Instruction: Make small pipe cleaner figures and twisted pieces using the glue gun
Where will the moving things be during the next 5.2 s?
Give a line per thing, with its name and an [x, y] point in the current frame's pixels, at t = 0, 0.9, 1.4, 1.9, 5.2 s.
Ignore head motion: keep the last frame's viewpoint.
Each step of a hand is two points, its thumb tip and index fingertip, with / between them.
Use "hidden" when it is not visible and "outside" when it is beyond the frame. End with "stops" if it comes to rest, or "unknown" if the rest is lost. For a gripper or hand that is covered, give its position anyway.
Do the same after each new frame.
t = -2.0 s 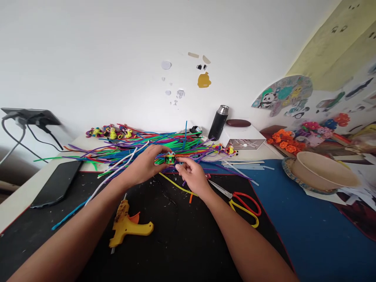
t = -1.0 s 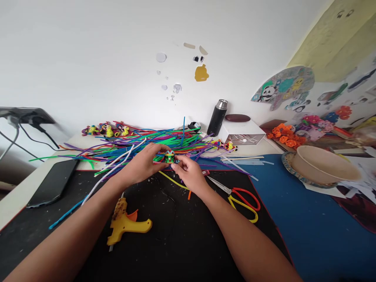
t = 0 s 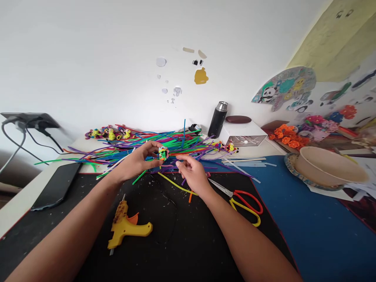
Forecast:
green and yellow pipe cleaner figure: [163, 154] [164, 155] [163, 164] [150, 160] [225, 170]
left hand: [164, 161]/[163, 149] [166, 161]/[164, 150] [162, 170]/[162, 161] [152, 166]/[152, 158] unknown
right hand: [176, 162]/[175, 158] [175, 163]/[174, 159] [176, 163]/[175, 159] [176, 164]/[174, 160] [150, 199]/[155, 199]

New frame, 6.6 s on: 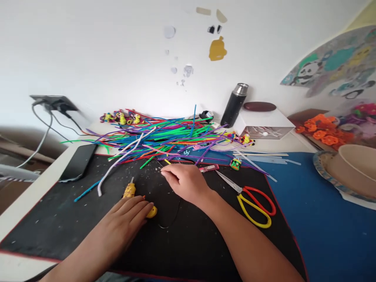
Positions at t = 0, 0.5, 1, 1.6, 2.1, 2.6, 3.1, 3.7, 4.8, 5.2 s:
yellow glue gun: [133, 202] [117, 195] [99, 185] [97, 181] stops
white pipe cleaner: [117, 160] [117, 160] [117, 160] [123, 156] [125, 129] [161, 110] [183, 127] stops
left hand: [142, 219]/[154, 209] [130, 205]/[141, 196] [111, 190]/[121, 185] [114, 167]/[109, 169] [124, 131]/[119, 134] [156, 110]/[152, 111] [179, 157]/[180, 159] [188, 153]/[186, 156] [214, 136]/[211, 135] [187, 139]/[186, 139]
right hand: [165, 172]/[161, 174] [164, 174]/[161, 177] [162, 178]/[161, 181] [162, 180]/[162, 183] [161, 184]/[163, 185] [158, 186]/[161, 185] [153, 186]/[159, 186] [151, 187]/[158, 187] [154, 185]/[157, 186] [169, 162]/[166, 165]

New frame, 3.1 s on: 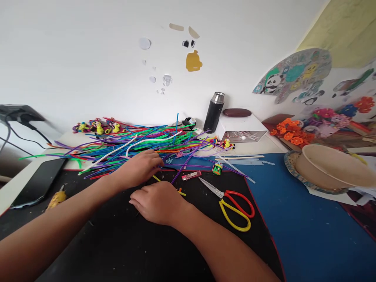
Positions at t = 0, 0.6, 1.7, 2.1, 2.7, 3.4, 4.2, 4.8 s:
yellow pipe cleaner: [160, 181] [160, 181] [160, 181] [154, 175] [146, 166] [149, 187] [156, 188] [156, 188]
left hand: [160, 167]/[162, 168] [169, 161]/[168, 165] [193, 143]/[192, 142] [166, 148]/[166, 148] [159, 131]/[162, 132] [153, 139]/[156, 139] [164, 150]/[164, 149] [165, 151]/[166, 150]
right hand: [130, 201]/[138, 200] [127, 203]/[136, 202] [130, 200]/[135, 201] [146, 174]/[144, 177] [149, 163]/[145, 165] [134, 187]/[132, 189] [121, 212]/[126, 206] [111, 235]/[115, 229]

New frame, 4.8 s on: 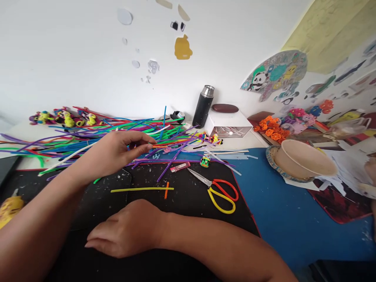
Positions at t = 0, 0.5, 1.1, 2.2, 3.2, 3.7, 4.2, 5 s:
yellow pipe cleaner: [142, 189] [142, 189] [168, 187] [185, 143] stops
left hand: [151, 146]/[152, 146] [154, 148]/[155, 148] [162, 187]/[168, 190] [198, 144]/[196, 134] [94, 113]/[104, 114] [105, 119]/[111, 119] [124, 126]/[124, 126] [144, 148]/[148, 143]
right hand: [84, 247]/[90, 238] [85, 248]/[90, 238] [80, 256]/[87, 247] [82, 255]/[86, 253] [88, 222]/[92, 219] [139, 179]/[135, 180] [118, 199]/[119, 198] [115, 212]/[116, 211]

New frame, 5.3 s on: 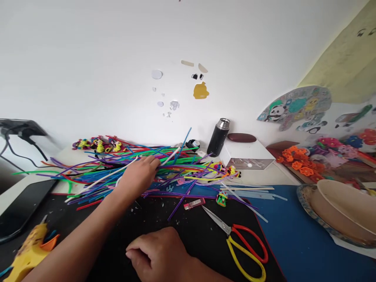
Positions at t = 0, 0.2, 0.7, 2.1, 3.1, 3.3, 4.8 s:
blue pipe cleaner: hidden hidden hidden [178, 111] [151, 135] [135, 160] [167, 213]
left hand: [155, 169]/[158, 170] [160, 178]/[164, 175] [158, 182]/[161, 179] [186, 116]/[182, 120] [153, 130]/[157, 136] [147, 162]/[150, 163] [171, 190]/[168, 197]
right hand: [127, 257]/[127, 255] [126, 257]/[126, 255] [125, 260]/[125, 256] [125, 260]/[128, 255] [131, 250]/[130, 246] [137, 237]/[135, 236] [179, 196]/[168, 220]

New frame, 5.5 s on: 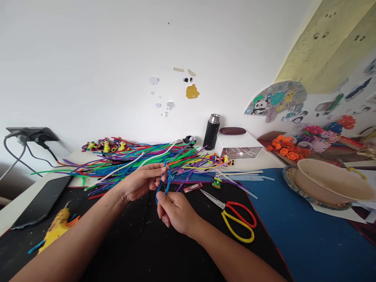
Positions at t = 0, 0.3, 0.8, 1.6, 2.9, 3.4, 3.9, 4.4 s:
blue pipe cleaner: [163, 189] [162, 190] [162, 190] [157, 190] [157, 199] [154, 197] [157, 199] [162, 201]
left hand: [169, 169]/[169, 171] [169, 170]/[171, 173] [172, 172]/[172, 176] [166, 167]/[163, 167] [169, 173]/[167, 170] [169, 174]/[166, 171] [169, 172]/[165, 173] [175, 179]/[167, 176]
right hand: [158, 191]/[161, 217] [154, 195]/[159, 222] [153, 196]/[157, 222] [167, 180]/[156, 192] [166, 179]/[163, 194] [164, 181]/[161, 195] [165, 180]/[162, 194] [157, 189]/[159, 198]

